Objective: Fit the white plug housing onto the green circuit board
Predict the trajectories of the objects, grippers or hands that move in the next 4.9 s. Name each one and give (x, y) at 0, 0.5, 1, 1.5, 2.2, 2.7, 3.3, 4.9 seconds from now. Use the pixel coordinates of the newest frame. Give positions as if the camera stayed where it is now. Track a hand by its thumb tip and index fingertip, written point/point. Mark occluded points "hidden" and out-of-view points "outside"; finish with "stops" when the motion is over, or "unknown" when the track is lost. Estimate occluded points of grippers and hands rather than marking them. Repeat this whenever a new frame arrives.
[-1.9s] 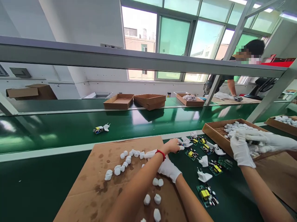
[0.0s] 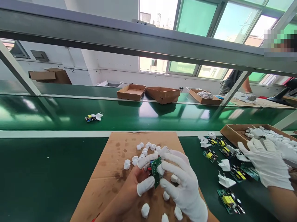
green circuit board with wired white plug housing: (155, 171) (156, 173) (159, 170) (158, 176) (161, 179) (161, 178) (161, 181) (160, 167)
white putty lump: (161, 170) (162, 171) (164, 172) (163, 176) (164, 180) (165, 179) (164, 182) (163, 168)
left hand: (154, 177)/(155, 153) (155, 180)/(156, 155) (159, 182)/(155, 157) (155, 189)/(154, 163) (157, 193)/(157, 162) (157, 191)/(158, 162) (158, 196)/(161, 165) (151, 172)/(153, 156)
right hand: (163, 178)/(162, 166) (163, 173)/(160, 169) (164, 171)/(161, 172) (164, 173)/(155, 171) (168, 181)/(158, 180) (170, 171)/(163, 184) (162, 180)/(161, 187) (162, 171)/(164, 163)

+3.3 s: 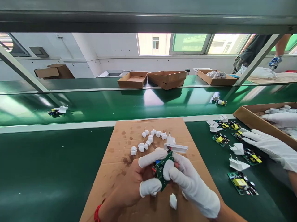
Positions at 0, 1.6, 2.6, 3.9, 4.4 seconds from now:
green circuit board with wired white plug housing: (164, 170) (164, 154) (167, 158) (173, 165) (172, 160)
white putty lump: (168, 170) (167, 155) (170, 163) (176, 164) (175, 159)
left hand: (161, 185)/(164, 153) (154, 159)/(156, 144) (158, 162)/(156, 147) (176, 186)/(173, 149) (173, 175)/(173, 148)
right hand: (166, 169)/(166, 173) (167, 158)/(169, 150) (167, 165)/(168, 153) (173, 148)/(177, 168) (167, 160)/(170, 158)

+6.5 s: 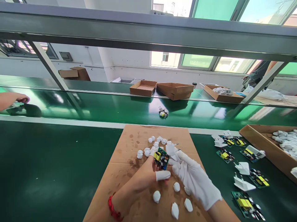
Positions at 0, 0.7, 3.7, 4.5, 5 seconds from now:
green circuit board with wired white plug housing: (161, 158) (161, 161) (168, 199) (171, 209) (172, 182)
white putty lump: hidden hidden (181, 198) (182, 218) (180, 179)
left hand: (175, 173)/(165, 160) (175, 173)/(168, 154) outside/(178, 151) outside/(188, 163) (183, 204)/(173, 147)
right hand: (177, 152)/(174, 151) (181, 150)/(179, 151) outside/(166, 203) outside/(172, 186) (190, 165)/(171, 160)

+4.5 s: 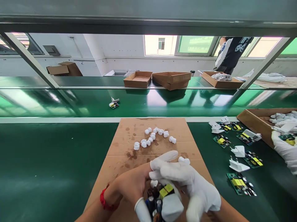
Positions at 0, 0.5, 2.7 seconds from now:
green circuit board with wired white plug housing: (161, 199) (164, 171) (168, 175)
white putty lump: (172, 207) (173, 168) (175, 172)
left hand: outside/(181, 152) (175, 192)/(166, 137) (182, 198)/(170, 137)
right hand: outside/(162, 177) (183, 154)/(165, 150) (197, 146)/(172, 150)

